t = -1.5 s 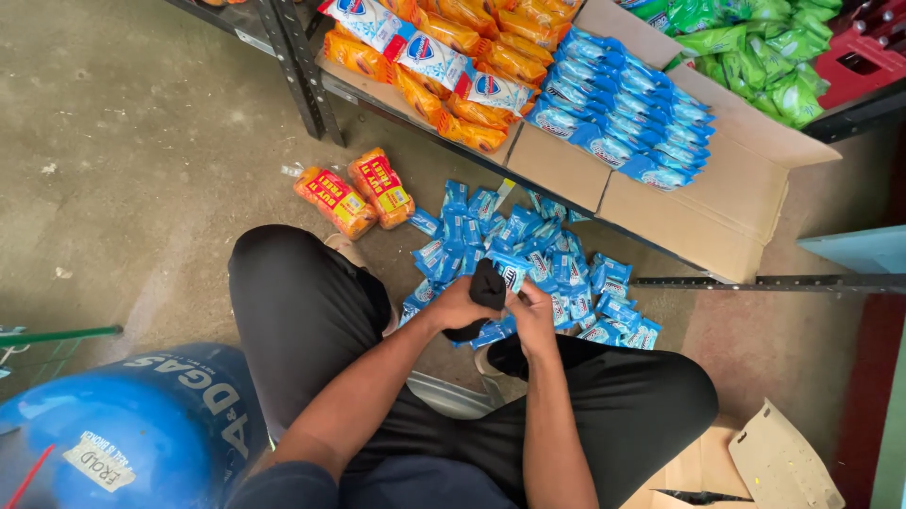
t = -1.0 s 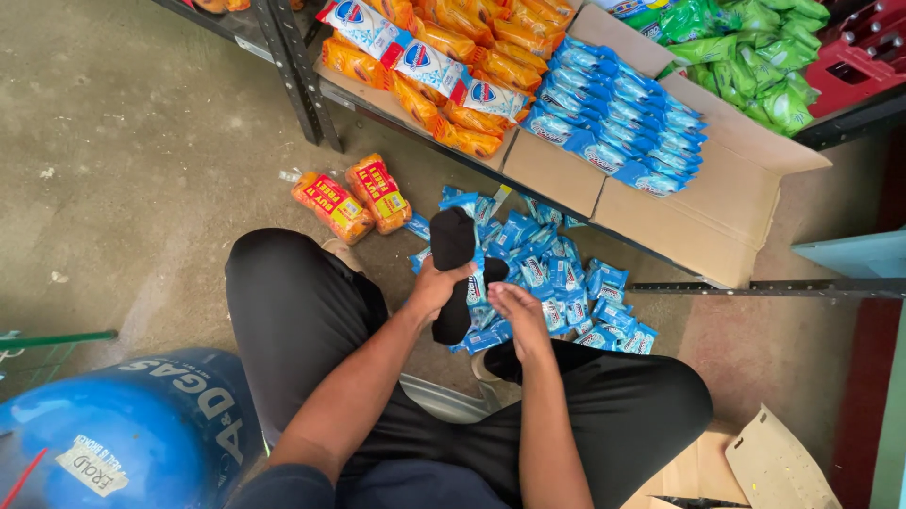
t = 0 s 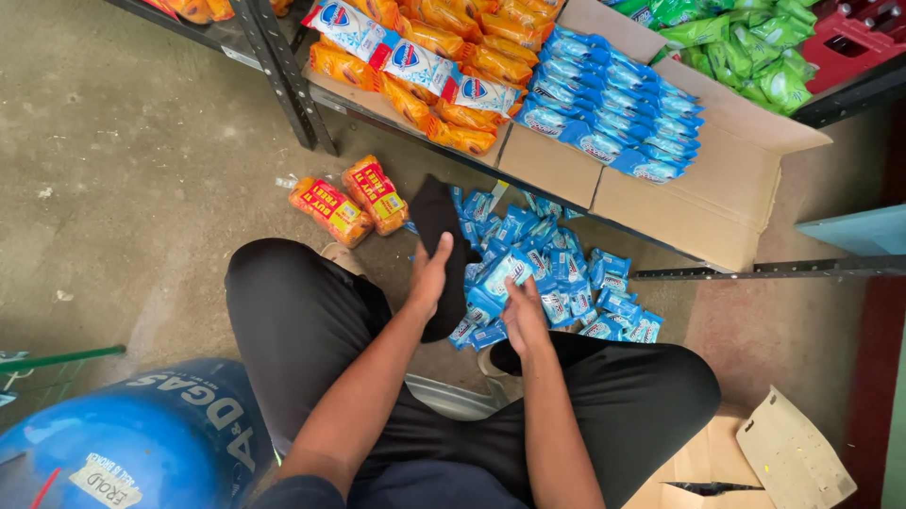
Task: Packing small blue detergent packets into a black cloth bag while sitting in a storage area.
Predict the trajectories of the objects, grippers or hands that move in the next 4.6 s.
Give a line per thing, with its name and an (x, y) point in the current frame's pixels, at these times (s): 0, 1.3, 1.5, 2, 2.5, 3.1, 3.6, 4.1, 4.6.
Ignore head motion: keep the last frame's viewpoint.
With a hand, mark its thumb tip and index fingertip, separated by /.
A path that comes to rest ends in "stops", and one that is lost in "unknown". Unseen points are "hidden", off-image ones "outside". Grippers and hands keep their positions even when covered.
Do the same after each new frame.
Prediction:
black cloth: (440, 247) (477, 270) (477, 273) (474, 284) (470, 282) (460, 277) (450, 256) (462, 274) (483, 290)
strip of blue packets: (500, 280) (480, 316) (486, 310) (500, 297) (514, 284) (482, 295) (496, 286) (484, 294) (507, 303)
left hand: (451, 235)/(438, 231) (485, 270)/(464, 254) (494, 293)/(474, 251) (478, 305)/(456, 264) (484, 303)/(451, 264) (474, 289)/(453, 264) (463, 257)/(442, 236) (466, 265)/(451, 241) (487, 292)/(489, 286)
right hand: (511, 280)/(514, 269) (534, 282)/(487, 273) (535, 282)/(495, 292) (527, 278)/(478, 273) (519, 276)/(486, 269) (496, 270)/(489, 280) (528, 279)/(521, 275) (515, 287)/(497, 276) (518, 285)/(513, 273)

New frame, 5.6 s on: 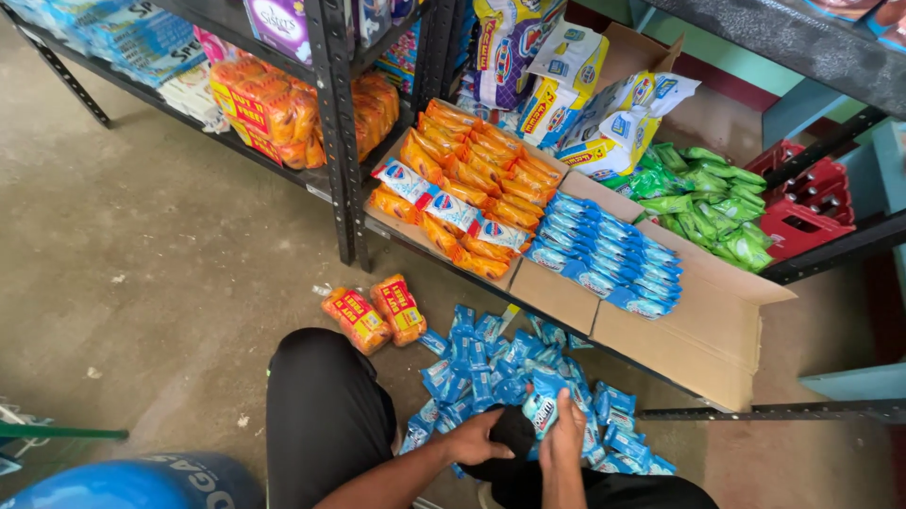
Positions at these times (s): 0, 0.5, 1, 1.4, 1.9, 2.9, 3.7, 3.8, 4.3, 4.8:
black cloth: (507, 437) (493, 409) (501, 391) (472, 374) (483, 403) (499, 421) (494, 429) (475, 420) (473, 401) (457, 409)
left hand: (506, 456)/(519, 422) (501, 408)/(508, 398) (495, 410)/(495, 390) (478, 371)/(479, 351) (499, 395)/(484, 358) (506, 437)/(491, 393) (499, 423)/(483, 410) (485, 400)/(470, 389) (516, 440)/(515, 413) (498, 420)/(501, 389)
right hand: (565, 391)/(546, 386) (528, 394)/(506, 382) (537, 391)/(523, 390) (566, 383)/(547, 372) (548, 413)/(499, 401) (534, 397)/(523, 394) (541, 396)/(527, 394) (559, 396)/(547, 389) (553, 397)/(521, 390) (540, 398)/(505, 408)

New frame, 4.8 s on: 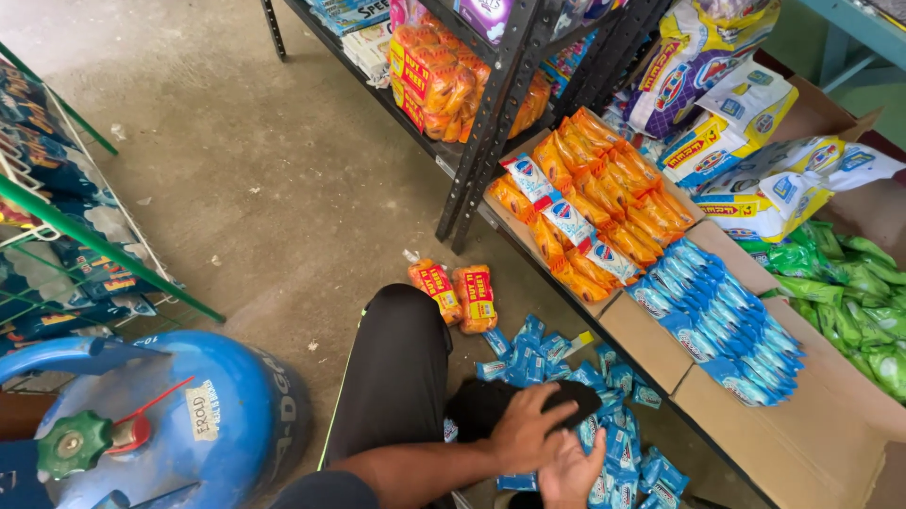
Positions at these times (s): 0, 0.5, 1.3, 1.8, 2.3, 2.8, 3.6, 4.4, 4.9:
black cloth: (521, 406) (527, 405) (525, 404) (543, 400) (517, 441) (539, 423) (567, 393) (559, 430) (549, 434)
strip of blue packets: hidden hidden (575, 431) (578, 431) (580, 431) (582, 431) (620, 454) hidden hidden
left hand: (559, 434)/(571, 405) (553, 422)/(557, 392) (534, 364)/(529, 367) (570, 425)/(589, 388) (538, 390)/(526, 386) (552, 403)/(538, 393) (546, 387)/(547, 365) (549, 459)/(569, 400) (542, 470)/(536, 427)
right hand: (603, 431)/(565, 426) (601, 431)/(565, 429) (575, 451)/(590, 432) (619, 418)/(585, 397) (543, 431)/(556, 433) (570, 428)/(582, 425) (649, 468)/(640, 459) (600, 449)/(562, 421) (598, 456)/(586, 437)

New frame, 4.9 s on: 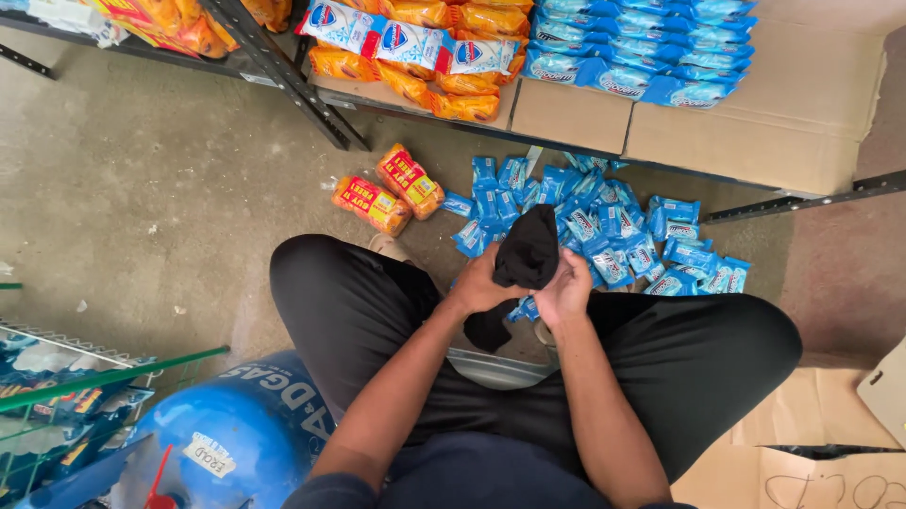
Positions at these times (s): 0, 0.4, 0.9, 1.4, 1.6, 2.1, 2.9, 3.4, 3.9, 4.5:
black cloth: (521, 257) (520, 268) (503, 261) (504, 262) (488, 252) (509, 251) (512, 249) (503, 265) (501, 274) (494, 266)
left hand: (528, 294)/(508, 258) (518, 299)/(514, 279) (519, 292)/(510, 269) (522, 291)/(512, 270) (512, 265)/(495, 253) (531, 276)/(534, 229) (508, 256)/(492, 237) (504, 280)/(483, 260) (494, 256)/(485, 273) (495, 250)/(464, 230)
right hand: (570, 249)/(550, 240) (576, 246)/(570, 242) (566, 249)/(569, 251) (551, 250)/(553, 242) (570, 238)/(556, 239) (572, 242)/(545, 233) (565, 241)/(536, 233) (552, 248)/(529, 240) (545, 259)/(534, 242) (507, 284)/(507, 238)

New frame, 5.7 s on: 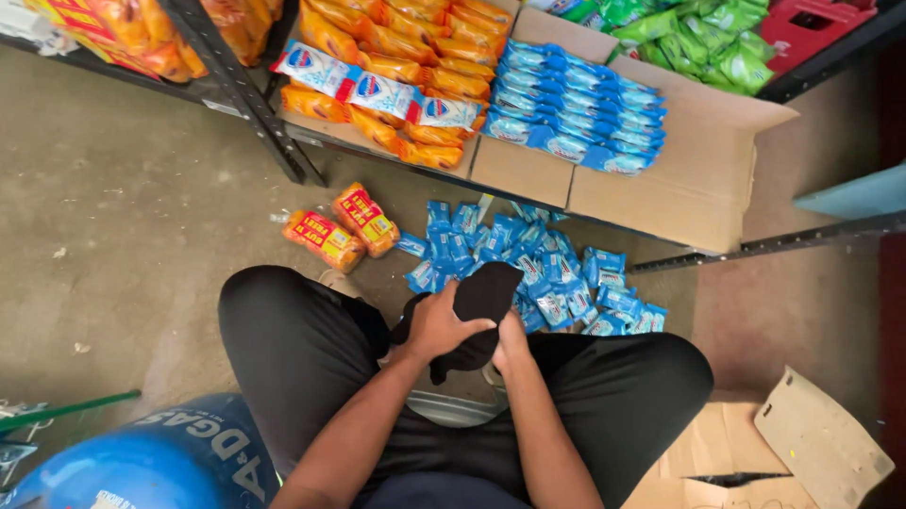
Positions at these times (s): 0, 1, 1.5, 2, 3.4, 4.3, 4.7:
black cloth: (471, 308) (480, 313) (479, 330) (464, 316) (469, 298) (414, 273) (415, 277)
strip of blue packets: hidden (524, 284) (527, 284) (505, 281) (506, 291) (538, 281) (523, 291)
left hand: (488, 325)/(462, 292) (487, 336)/(479, 302) (483, 331)/(476, 325) (478, 321)/(473, 317) (482, 310)/(471, 297) (395, 264)/(429, 258) (429, 280)/(450, 281)
right hand: (492, 303)/(501, 292) (523, 301)/(523, 288) (553, 292)/(547, 285) (520, 306)/(524, 275) (513, 290)/(504, 287) (542, 287)/(559, 273) (526, 286)/(534, 277)

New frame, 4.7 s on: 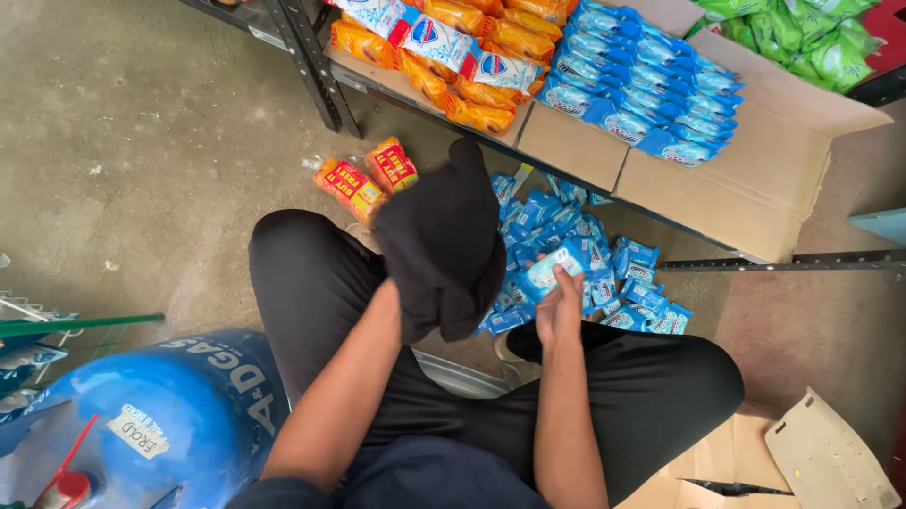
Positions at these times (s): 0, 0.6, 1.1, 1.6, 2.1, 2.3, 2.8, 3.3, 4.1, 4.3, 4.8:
black cloth: (442, 243) (514, 284) (451, 238) (515, 281) (487, 309) (482, 305) (501, 270) (494, 281) (477, 290) (482, 281) (492, 280)
left hand: (455, 248)/(477, 252) (520, 288)/(498, 229) (443, 238)/(434, 217) (523, 282)/(507, 248) (508, 281)/(503, 266) (496, 268)/(496, 268) (508, 248)/(494, 228) (525, 284)/(518, 252) (518, 284)/(513, 256) (525, 274)/(523, 252) (530, 291)/(529, 252)
right hand: (556, 267)/(565, 259) (569, 268)/(542, 256) (600, 268)/(565, 241) (585, 270)/(555, 254) (528, 277)/(548, 242) (522, 273)/(530, 250) (524, 281)/(521, 266) (527, 285)/(516, 273) (533, 278)/(507, 272) (538, 277)/(511, 269) (546, 272)/(520, 263)

